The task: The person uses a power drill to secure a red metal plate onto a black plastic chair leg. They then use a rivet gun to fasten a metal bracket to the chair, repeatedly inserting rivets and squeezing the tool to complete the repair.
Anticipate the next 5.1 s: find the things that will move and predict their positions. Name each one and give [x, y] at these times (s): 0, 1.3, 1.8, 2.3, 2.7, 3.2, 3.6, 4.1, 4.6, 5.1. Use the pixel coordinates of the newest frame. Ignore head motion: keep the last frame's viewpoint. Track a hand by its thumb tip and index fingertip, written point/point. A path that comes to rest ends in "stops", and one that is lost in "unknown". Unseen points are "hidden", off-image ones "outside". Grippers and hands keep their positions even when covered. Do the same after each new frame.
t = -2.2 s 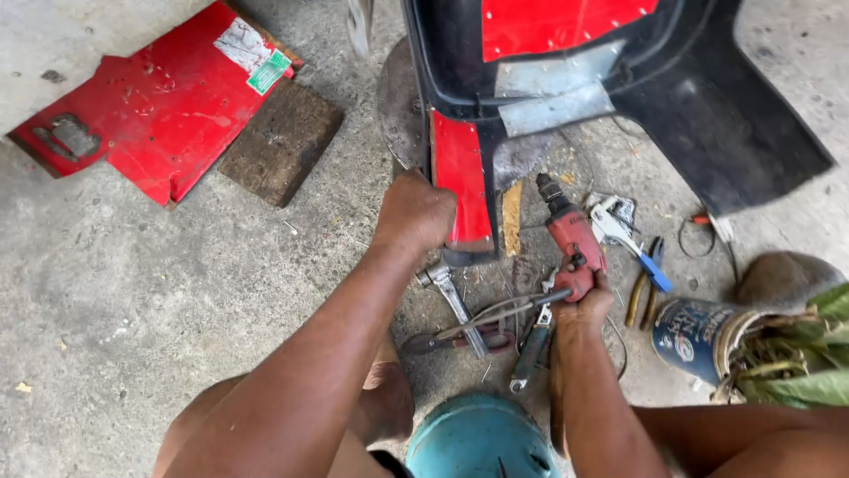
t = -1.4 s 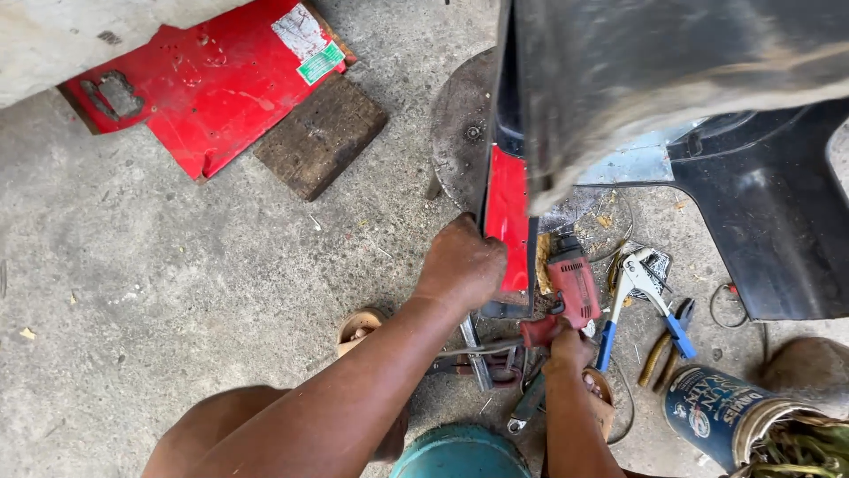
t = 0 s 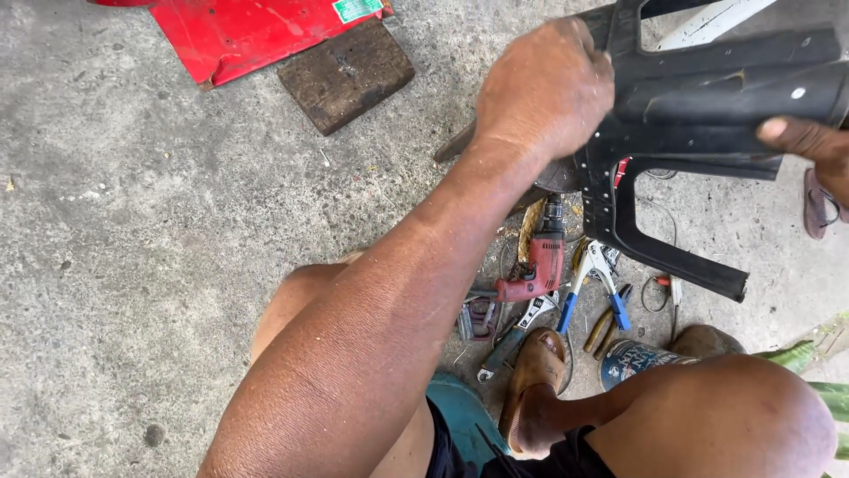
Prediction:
black plastic chair with metal patches: [690, 113] [590, 125] [652, 136] [639, 88] [661, 105] [611, 91] [592, 79] [585, 93] [625, 97] [611, 121]
red power drill: [544, 262] [544, 262] [544, 262] [544, 262] [544, 262] [544, 262] [545, 266] [579, 266] [766, 434] [787, 378]
left hand: [603, 65]/[596, 80] [508, 245]/[509, 237] [546, 321]/[552, 267] [519, 230]/[503, 174] [535, 219]/[513, 218] [511, 216]/[498, 210] [527, 223]/[513, 219] [507, 217]/[495, 214] [539, 218]/[526, 215] [537, 223]/[525, 221]

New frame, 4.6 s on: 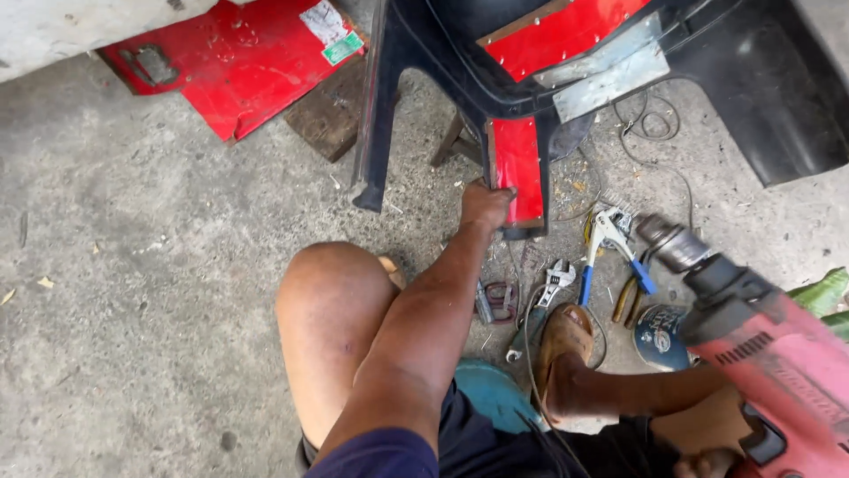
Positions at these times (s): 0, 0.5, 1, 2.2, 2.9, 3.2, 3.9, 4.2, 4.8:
black plastic chair with metal patches: [564, 66] [560, 90] [574, 78] [566, 91] [579, 103] [586, 102] [579, 101] [577, 99] [582, 95]
red power drill: [769, 352] [739, 284] [657, 211] [621, 181] [616, 178] [619, 174] [621, 184] [611, 186] [614, 180]
right hand: [741, 433]/[708, 401] [731, 361]/[723, 352] [662, 272]/[670, 289] [639, 229]/[649, 237] [631, 230]/[673, 257] [647, 242]/[670, 244] [658, 264]/[671, 256] [673, 268]/[629, 252] [674, 260]/[633, 242]

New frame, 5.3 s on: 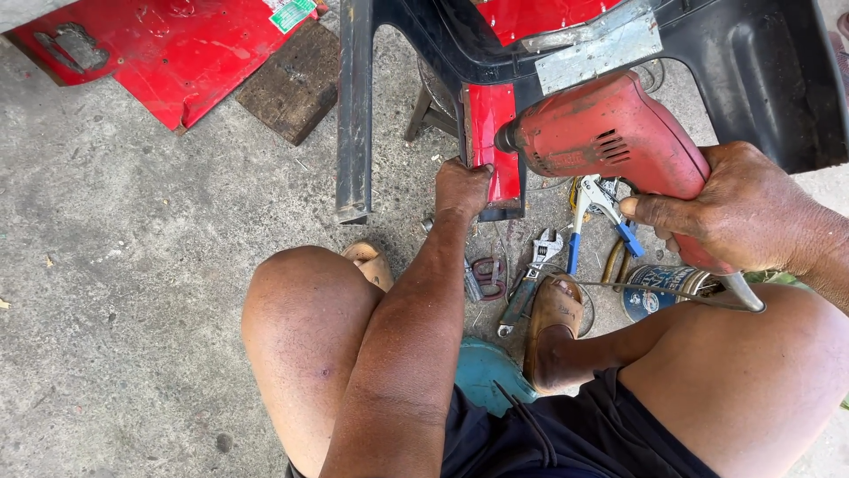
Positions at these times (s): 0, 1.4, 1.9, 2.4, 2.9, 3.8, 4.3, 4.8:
black plastic chair with metal patches: [557, 46] [557, 41] [553, 43] [550, 30] [513, 24] outside outside outside
red power drill: [608, 135] [604, 138] [603, 138] [579, 133] [769, 248] [612, 152] [598, 137] [609, 126]
left hand: [491, 167]/[486, 174] [492, 167]/[485, 173] [491, 165]/[479, 174] [500, 169]/[490, 173] [501, 166]/[495, 159] [513, 153]/[505, 152] [511, 153]/[501, 149] [532, 142]/[519, 134]
right hand: [633, 217]/[681, 218] [638, 222]/[645, 214] [665, 219]/[622, 205] [606, 199]/[651, 208] [777, 350]/[783, 328] [616, 165]/[599, 164] [585, 151]/[572, 160] [580, 135]/[578, 138]

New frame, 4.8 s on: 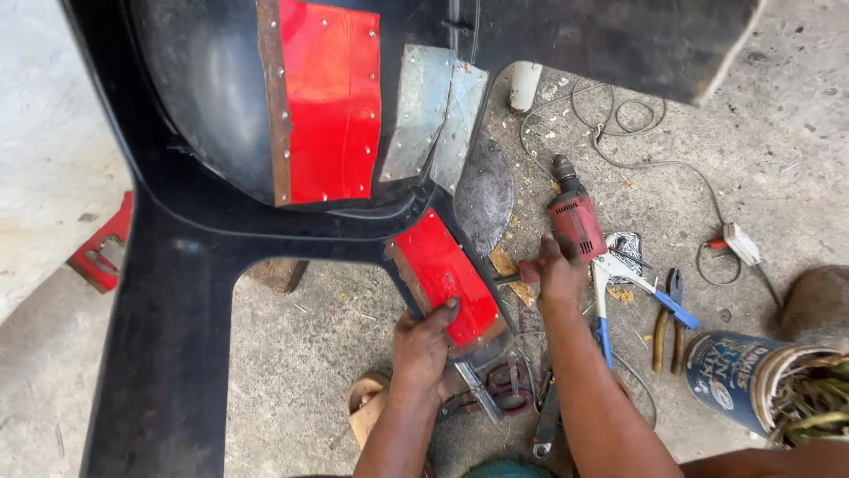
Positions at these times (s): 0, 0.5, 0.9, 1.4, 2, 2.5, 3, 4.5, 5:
black plastic chair with metal patches: [332, 153] [372, 218] [376, 251] [341, 251] [322, 255] [343, 194] [348, 191] [319, 209] [331, 202]
red power drill: [574, 223] [536, 184] stops
white rivet gun with blue handles: [614, 275] [614, 275] [614, 275] [614, 275] [614, 275] [615, 278] [600, 288] [524, 309] [524, 309]
left hand: [458, 302]/[452, 284] [502, 326]/[506, 320] [421, 361]/[424, 340] [510, 347]/[491, 307] [369, 258]/[357, 228] [327, 220]/[296, 186] [299, 217]/[294, 234] [243, 294]/[239, 286] [255, 274]/[254, 268]
right hand: [545, 239]/[547, 237] [521, 331]/[495, 307] [485, 213]/[465, 270] [522, 195]/[485, 256] [686, 245]/[686, 238] [589, 300]/[599, 308] [570, 298]/[572, 298] [637, 266]/[636, 265] [608, 279]/[606, 268]

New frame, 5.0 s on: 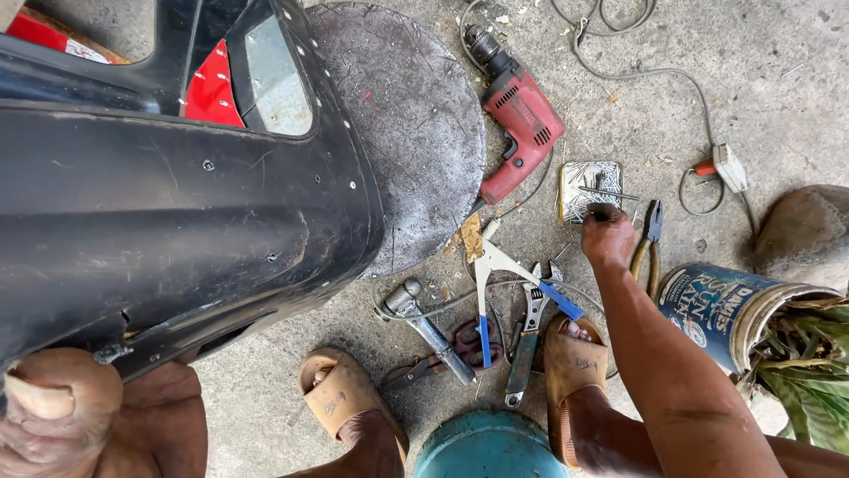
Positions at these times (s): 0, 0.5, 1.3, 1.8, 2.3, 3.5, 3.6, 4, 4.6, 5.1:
black plastic chair with metal patches: [199, 193] [204, 202] [193, 199] [154, 207] [90, 284] [25, 390] [61, 376] [103, 394] [157, 368] [136, 379]
small silver rivet: hidden hidden hidden hidden [548, 111] [308, 355] [337, 347] [412, 337] [409, 337] [423, 337]
left hand: [63, 353]/[64, 337] [76, 371]/[103, 341] [122, 372]/[133, 354] [197, 332]/[44, 257] [249, 359]/[244, 300] [246, 424]/[244, 316] [302, 389]/[265, 310] [344, 369]/[325, 368] [407, 343]/[382, 324] [430, 353]/[418, 338]
right hand: [588, 221]/[586, 208] [571, 219]/[571, 210] [600, 196]/[598, 205] [596, 196]/[596, 188] [562, 142]/[559, 119] [340, 353]/[321, 361] [368, 349]/[352, 352] [444, 335]/[436, 338] [444, 328]/[427, 327] [458, 333]/[427, 350]

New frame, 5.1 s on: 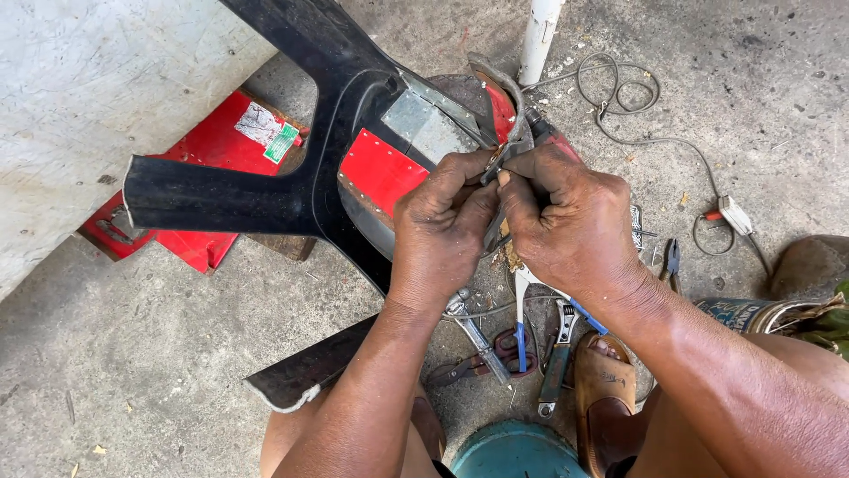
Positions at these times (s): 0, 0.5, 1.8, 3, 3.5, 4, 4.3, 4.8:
black plastic chair with metal patches: [378, 173] [372, 190] [355, 185] [359, 200] stops
white rivet gun with blue handles: [528, 281] [528, 281] [528, 283] [739, 323] [600, 288] [583, 272] [574, 269] [570, 267]
small silver rivet: [500, 167] [505, 172] [515, 182] [519, 164] stops
left hand: [501, 182]/[500, 159] [503, 174]/[496, 138] [493, 165]/[493, 172] [486, 155]/[490, 161] [491, 146]/[500, 142] [494, 150]/[505, 146] stops
right hand: [516, 169]/[502, 170] [522, 173]/[517, 186] [508, 305]/[527, 315] [672, 353]/[686, 319] [595, 294]/[556, 269] [600, 252]/[552, 248] [588, 248]/[542, 245] [581, 247]/[543, 245]

